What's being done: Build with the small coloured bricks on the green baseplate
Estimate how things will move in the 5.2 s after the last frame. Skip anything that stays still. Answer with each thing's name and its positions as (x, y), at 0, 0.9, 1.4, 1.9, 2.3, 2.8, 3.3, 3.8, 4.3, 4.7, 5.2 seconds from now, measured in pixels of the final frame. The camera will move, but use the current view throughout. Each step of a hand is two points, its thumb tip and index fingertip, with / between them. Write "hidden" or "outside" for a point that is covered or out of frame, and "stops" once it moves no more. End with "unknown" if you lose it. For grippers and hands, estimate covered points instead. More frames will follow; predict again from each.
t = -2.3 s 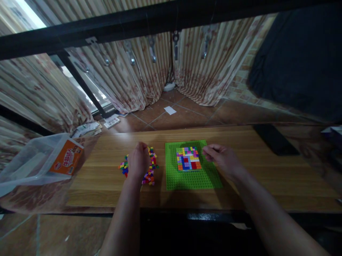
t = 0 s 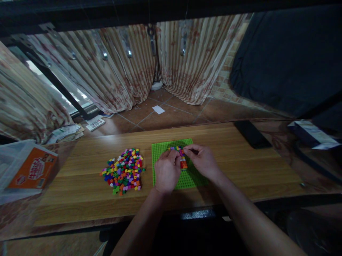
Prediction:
small lilac brick: hidden hidden hidden hidden hidden hidden hidden (143, 148) (174, 152) hidden hidden
left hand: (178, 157)/(180, 159) (177, 157)/(177, 149) (176, 157)/(176, 147) (164, 153)/(165, 145) (126, 157)/(131, 151) (132, 163)/(137, 156) (131, 157)/(136, 154) (143, 150)/(146, 149) (175, 159)/(178, 159) (175, 157)/(178, 150) (174, 158)/(179, 150)
right hand: (185, 150)/(181, 152) (181, 152)/(181, 146) (181, 152)/(181, 147) (184, 148)/(182, 147) (183, 154)/(177, 145) (179, 152)/(176, 148) (180, 151)/(177, 150) (181, 149)/(177, 149) stops

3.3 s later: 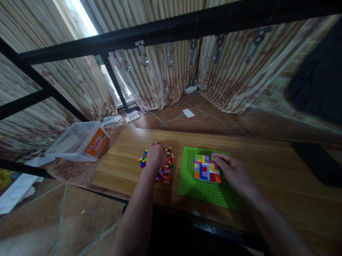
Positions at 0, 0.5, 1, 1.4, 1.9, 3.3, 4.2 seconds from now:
small lilac brick: hidden (177, 145) (208, 157) hidden hidden hidden (207, 157)
left hand: (163, 151)/(168, 150) (179, 147)/(181, 147) (209, 164)/(213, 165) (209, 163)/(213, 156) (208, 163)/(215, 156) (209, 163)/(217, 153) (179, 152)/(184, 146)

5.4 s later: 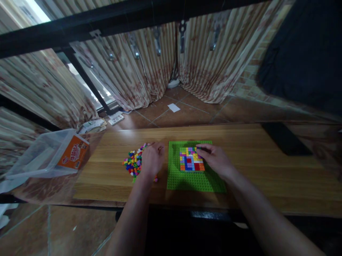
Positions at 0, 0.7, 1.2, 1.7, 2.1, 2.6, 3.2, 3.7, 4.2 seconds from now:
small pink brick: (160, 150) (191, 149) (186, 152) (193, 156) (193, 156) (193, 156) hidden hidden hidden
left hand: (163, 148)/(166, 150) (192, 151)/(190, 149) (187, 151)/(188, 154) (192, 162)/(199, 163) (192, 163)/(200, 164) (193, 164)/(201, 164) (193, 165)/(201, 165) (153, 148)/(155, 148) (141, 154)/(144, 150)
right hand: (196, 150)/(194, 147) (193, 152)/(191, 149) (197, 153)/(195, 153) (196, 155)/(194, 158) (199, 151)/(197, 151) (196, 153)/(195, 149) (196, 154)/(194, 147) (200, 148)/(198, 146) (200, 150)/(198, 147)

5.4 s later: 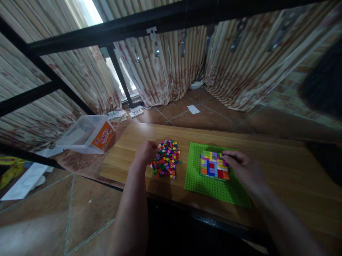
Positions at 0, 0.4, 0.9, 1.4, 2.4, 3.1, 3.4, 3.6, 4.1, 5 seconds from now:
small yellow brick: hidden (161, 145) (202, 156) (208, 155) hidden hidden hidden hidden hidden hidden
left hand: (157, 151)/(158, 151) (161, 146)/(161, 147) (200, 158)/(205, 159) (208, 155)/(214, 157) (207, 156)/(208, 157) (208, 158)/(208, 160) (207, 159)/(210, 159) (207, 157)/(210, 159) (207, 158)/(208, 163) (159, 143)/(161, 141)

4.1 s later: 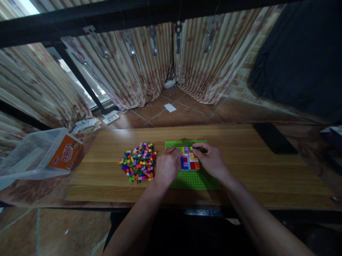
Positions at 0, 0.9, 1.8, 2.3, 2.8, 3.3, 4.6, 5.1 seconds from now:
small light pink brick: hidden hidden hidden (137, 144) (182, 153) (184, 153) (177, 153) (176, 153)
left hand: (179, 154)/(182, 158) (132, 149)/(136, 146) (139, 149)/(143, 149) (146, 142)/(146, 143) (184, 154)/(183, 151) (187, 154)/(183, 150) (175, 153)/(177, 151) (172, 155)/(176, 153)
right hand: (194, 150)/(192, 147) (195, 149)/(193, 147) (194, 150)/(193, 148) (195, 149)/(192, 147) (188, 153)/(184, 150) (185, 155)/(182, 155) (186, 150)/(183, 150) (179, 151)/(178, 150)

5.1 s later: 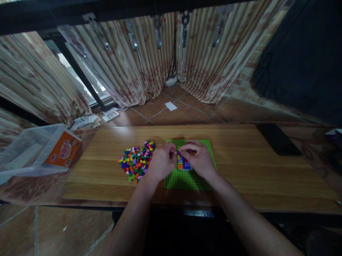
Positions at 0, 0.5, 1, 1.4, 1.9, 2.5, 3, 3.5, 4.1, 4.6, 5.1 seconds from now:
left hand: (173, 155)/(177, 152) (175, 155)/(183, 156) (175, 157)/(182, 155) (174, 156)/(181, 156) (172, 153)/(176, 151) (176, 153)/(180, 144) (176, 152)/(178, 139) (177, 151)/(178, 140) (174, 152)/(176, 141) (133, 148)/(136, 145) (143, 144)/(148, 142)
right hand: (181, 151)/(179, 150) (182, 150)/(182, 149) (184, 150)/(183, 145) (183, 149)/(182, 144) (184, 146)/(182, 143) (185, 147)/(182, 144) (182, 148)/(182, 144) (181, 148)/(181, 145) (191, 139)/(188, 141) (191, 141)/(189, 144) (190, 143)/(187, 147)

